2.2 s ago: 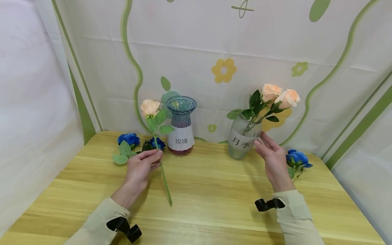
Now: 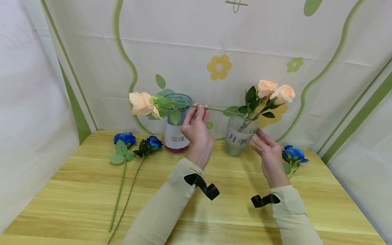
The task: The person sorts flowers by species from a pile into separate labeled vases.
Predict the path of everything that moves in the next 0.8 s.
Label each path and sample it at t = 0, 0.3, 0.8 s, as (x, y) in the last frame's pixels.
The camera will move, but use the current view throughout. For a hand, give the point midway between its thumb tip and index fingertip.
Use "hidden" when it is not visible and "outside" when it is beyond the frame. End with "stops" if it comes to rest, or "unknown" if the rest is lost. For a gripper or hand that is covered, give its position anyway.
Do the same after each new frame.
peach rose: (175, 104) (180, 101) (189, 89)
left hand: (201, 103) (206, 101) (215, 97)

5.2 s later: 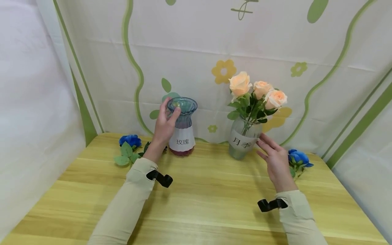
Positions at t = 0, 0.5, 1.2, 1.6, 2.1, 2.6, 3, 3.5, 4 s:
blue rose: (295, 172) (295, 172) (295, 172) (295, 172) (291, 177) (289, 176) (285, 175) (283, 173) (289, 160)
right hand: (263, 136) (289, 146) (302, 176) (297, 182) (292, 186) (291, 188) (289, 188) (288, 189) (283, 171)

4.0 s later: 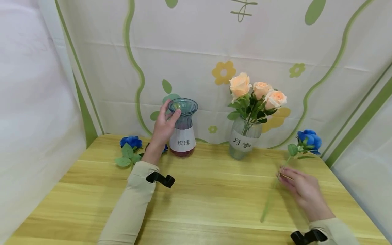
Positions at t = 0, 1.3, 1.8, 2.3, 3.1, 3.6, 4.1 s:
blue rose: (290, 158) (285, 151) (277, 150) (264, 141) (245, 121) (244, 114) (243, 108)
right hand: (283, 170) (266, 140) (259, 133) (247, 125) (220, 111) (219, 106) (217, 103)

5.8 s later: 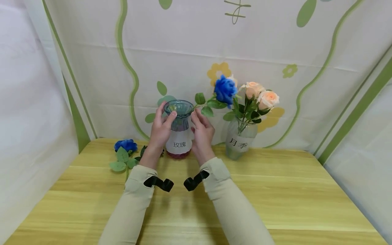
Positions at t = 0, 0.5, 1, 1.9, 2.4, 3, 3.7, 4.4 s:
blue rose: (204, 103) (195, 108) stops
blue rose: (127, 166) (127, 166) (127, 166) (127, 166) (127, 166) (127, 166) (130, 169) (124, 153)
left hand: (169, 105) (169, 105) (168, 105) (161, 105) (146, 127) (123, 162) (124, 182) (124, 161)
right hand: (193, 109) (196, 121) (187, 138) (187, 141) stops

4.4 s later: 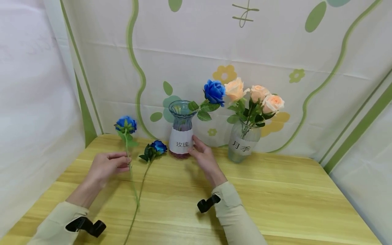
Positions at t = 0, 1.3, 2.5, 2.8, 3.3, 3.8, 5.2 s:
blue rose: (127, 148) (108, 111) (117, 91) (125, 87) (140, 84) (152, 87) (167, 99)
left hand: (127, 158) (129, 112) (144, 96) (150, 93) (160, 95) (167, 99) (151, 121)

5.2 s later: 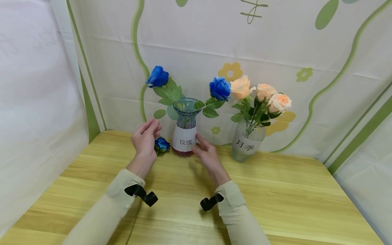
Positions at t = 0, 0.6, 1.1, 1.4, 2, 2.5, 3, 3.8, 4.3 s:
blue rose with thin dark stem: (159, 149) (159, 149) (159, 149) (159, 149) (152, 161) (146, 148) (141, 136) (128, 115) (115, 106)
left hand: (155, 118) (142, 148) (145, 167) (148, 173) (147, 176) (147, 164) (148, 147) (141, 120) (130, 109)

